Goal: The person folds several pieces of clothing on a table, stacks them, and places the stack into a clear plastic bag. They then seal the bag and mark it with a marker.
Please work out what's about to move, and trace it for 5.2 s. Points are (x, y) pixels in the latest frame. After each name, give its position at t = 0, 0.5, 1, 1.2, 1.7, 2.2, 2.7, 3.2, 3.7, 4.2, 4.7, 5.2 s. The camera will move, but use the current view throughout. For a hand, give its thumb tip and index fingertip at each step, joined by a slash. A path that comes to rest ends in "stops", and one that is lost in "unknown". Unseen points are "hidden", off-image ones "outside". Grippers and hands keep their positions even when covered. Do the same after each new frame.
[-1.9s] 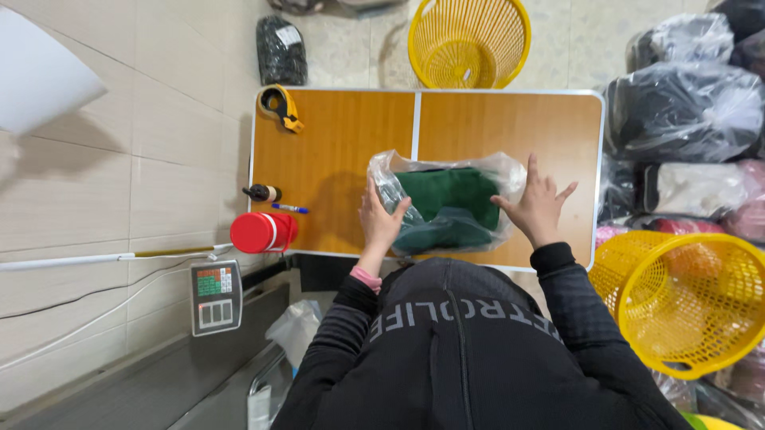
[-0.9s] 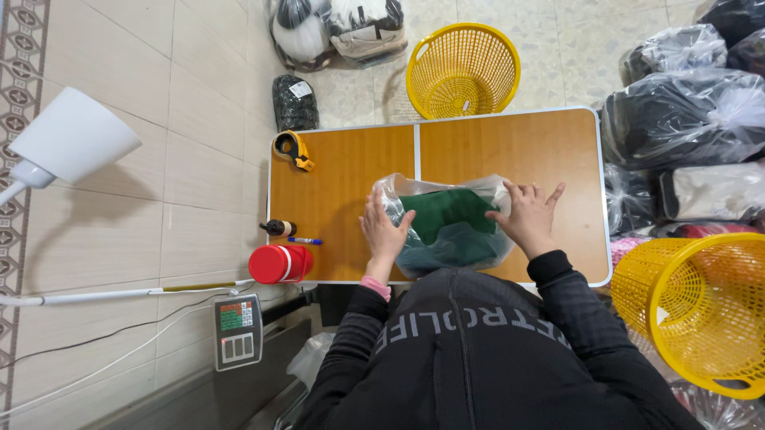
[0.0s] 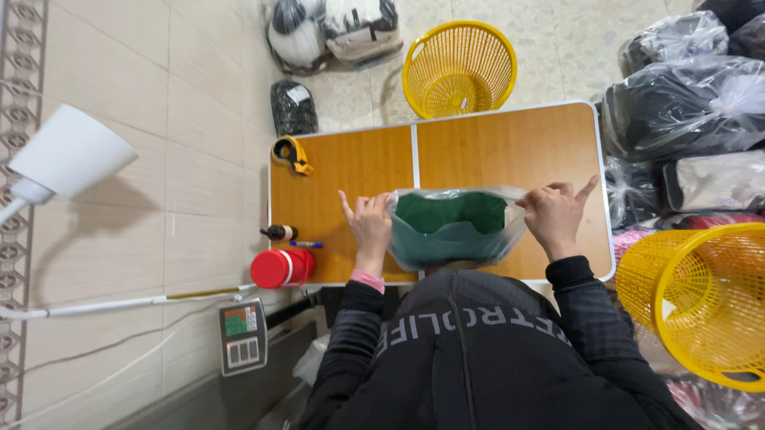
clear plastic bag of folded green clothes: (452, 227) (452, 227) (450, 221) (453, 219) (447, 202) (450, 208) (451, 208) stops
left hand: (389, 201)/(389, 198) (431, 210)/(424, 187) (423, 229)/(412, 204) (431, 227)/(427, 209) (442, 252)/(457, 235) (451, 254)/(461, 225) (452, 249)/(460, 221) (459, 232)/(454, 197) (458, 229)/(452, 205) (435, 216)/(444, 207) (424, 229)/(432, 213) (443, 244)/(443, 221)
right hand: (522, 200)/(529, 204) (508, 209)/(500, 176) (503, 218)/(504, 214) (499, 218)/(499, 217) (458, 189)/(451, 170) (464, 180)/(463, 177) (461, 203)/(456, 192) (464, 207)/(457, 194) (457, 230)/(456, 210) (462, 256)/(458, 211) (462, 231)/(457, 209) (456, 245)/(455, 204)

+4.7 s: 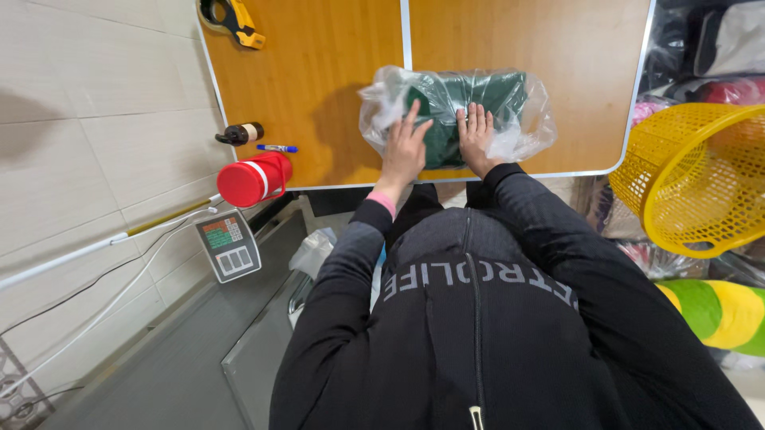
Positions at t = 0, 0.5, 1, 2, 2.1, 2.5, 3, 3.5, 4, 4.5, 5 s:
clear plastic bag of folded green clothes: (455, 118) (455, 116) (452, 116) (454, 120) (454, 120) (455, 120) (457, 121) (459, 136) (463, 133) (459, 145) (452, 145)
left hand: (421, 142)/(432, 123) (443, 157)/(445, 129) (458, 157)/(456, 129) (450, 153)/(456, 125) (437, 148)/(443, 129) (432, 131)/(430, 118) (437, 127)/(436, 122) (435, 149)/(443, 138) (428, 139)/(432, 120) (395, 140)/(382, 118) (421, 128)/(398, 97)
right hand: (465, 131)/(460, 104) (456, 152)/(460, 99) (455, 110)/(455, 94) (452, 156)/(458, 112) (458, 169)/(457, 119) (458, 139)/(452, 115) (457, 138)/(453, 111) (482, 156)/(471, 109) (520, 135)/(529, 123) (550, 116)/(564, 119) (499, 132)/(517, 128)

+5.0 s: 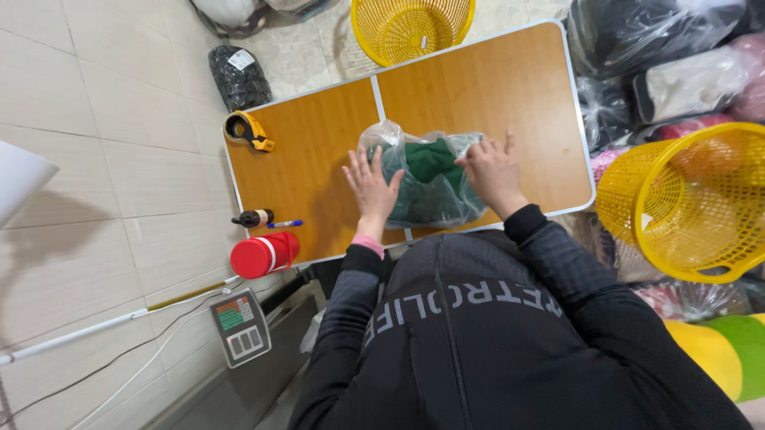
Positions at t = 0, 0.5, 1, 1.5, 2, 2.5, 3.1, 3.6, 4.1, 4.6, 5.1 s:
clear plastic bag of folded green clothes: (426, 179) (429, 187) (437, 198) (437, 191) stops
left hand: (400, 171)/(378, 151) (421, 188)/(415, 184) (407, 196)/(397, 192) (387, 191)/(384, 189) (386, 187)/(380, 185) (411, 190)/(404, 181) (420, 197)/(416, 188) (413, 184)/(414, 184) (421, 182)/(416, 174) (410, 178)/(407, 171) (400, 179)/(396, 175)
right hand: (459, 161)/(472, 156) (467, 188)/(464, 161) (494, 165)/(493, 165) (507, 154)/(504, 158) (498, 152)/(500, 153) (466, 184)/(477, 146) (473, 181)/(473, 177) (465, 180)/(463, 173) (463, 176)/(460, 175) (483, 157)/(488, 150) (502, 171)/(506, 144)

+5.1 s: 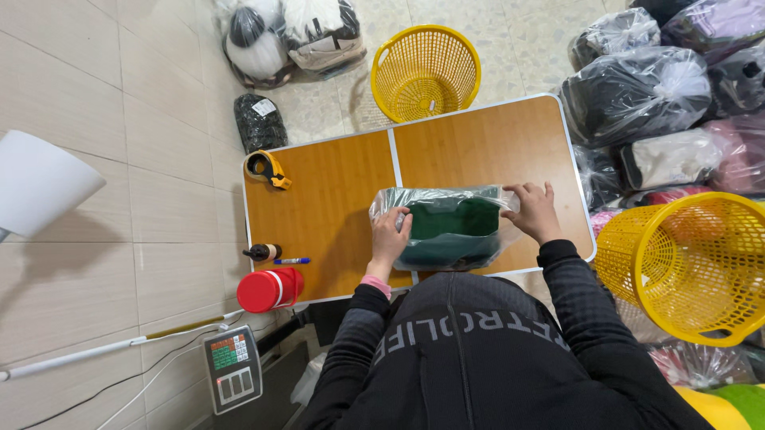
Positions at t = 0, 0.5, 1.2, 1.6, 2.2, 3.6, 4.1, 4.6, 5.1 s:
left hand: (410, 216)/(406, 212) (404, 206)/(401, 194) (446, 271)/(452, 262) (445, 271)/(459, 251) (451, 267)/(458, 242) (432, 236)/(436, 222) (403, 219)/(415, 217) (426, 237)/(429, 232) (436, 246)/(436, 232)
right hand: (504, 215)/(507, 191) (476, 198)/(477, 180) (458, 184)/(465, 172) (440, 191)/(433, 181) (443, 206)/(443, 206) (452, 231)/(439, 207) (447, 226)/(437, 208) (443, 224)/(435, 205) (441, 224)/(433, 202)

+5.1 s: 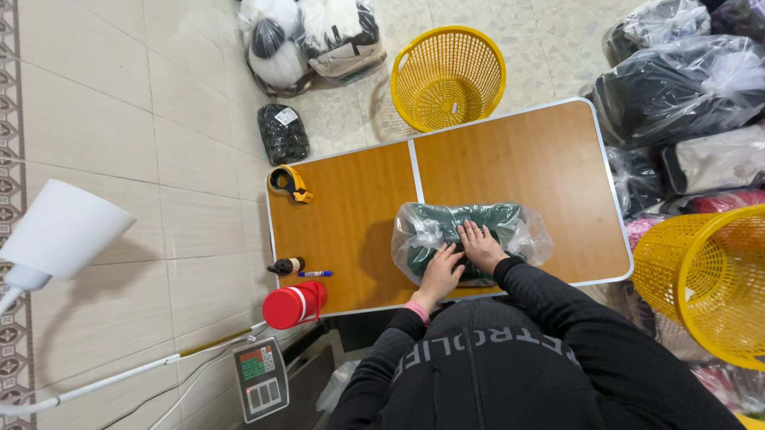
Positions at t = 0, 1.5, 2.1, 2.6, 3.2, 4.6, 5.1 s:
left hand: (462, 268)/(462, 253) (460, 274)/(463, 262) (458, 280)/(462, 271) (461, 285)/(464, 275) (461, 290)/(465, 280) (487, 283)/(485, 257) (486, 281)/(483, 258)
right hand: (467, 244)/(458, 222) (468, 247)/(459, 226) (468, 247)/(458, 226) (469, 245)/(460, 226) (470, 245)/(460, 226) (478, 233)/(462, 223) (474, 240)/(465, 228)

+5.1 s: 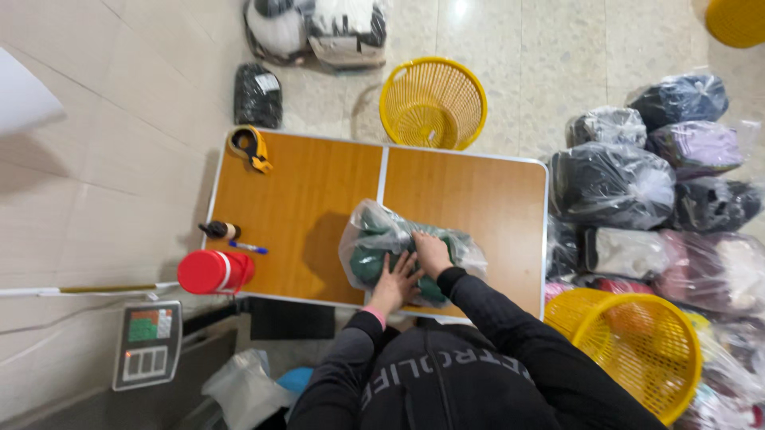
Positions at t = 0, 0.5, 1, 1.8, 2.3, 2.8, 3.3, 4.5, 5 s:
left hand: (418, 290)/(423, 267) (419, 283)/(423, 261) (416, 282)/(419, 262) (405, 267)/(412, 254) (410, 277)/(419, 255) (413, 282)/(419, 261) (418, 277)/(419, 251) (409, 275)/(415, 251) (399, 269)/(411, 247)
right hand: (420, 248)/(415, 234) (418, 254)/(413, 235) (415, 260)/(411, 235) (414, 250)/(410, 226) (416, 244)/(414, 227) (417, 241)/(418, 232) (417, 245)/(418, 239) (418, 267)/(418, 233) (419, 254)/(418, 232)

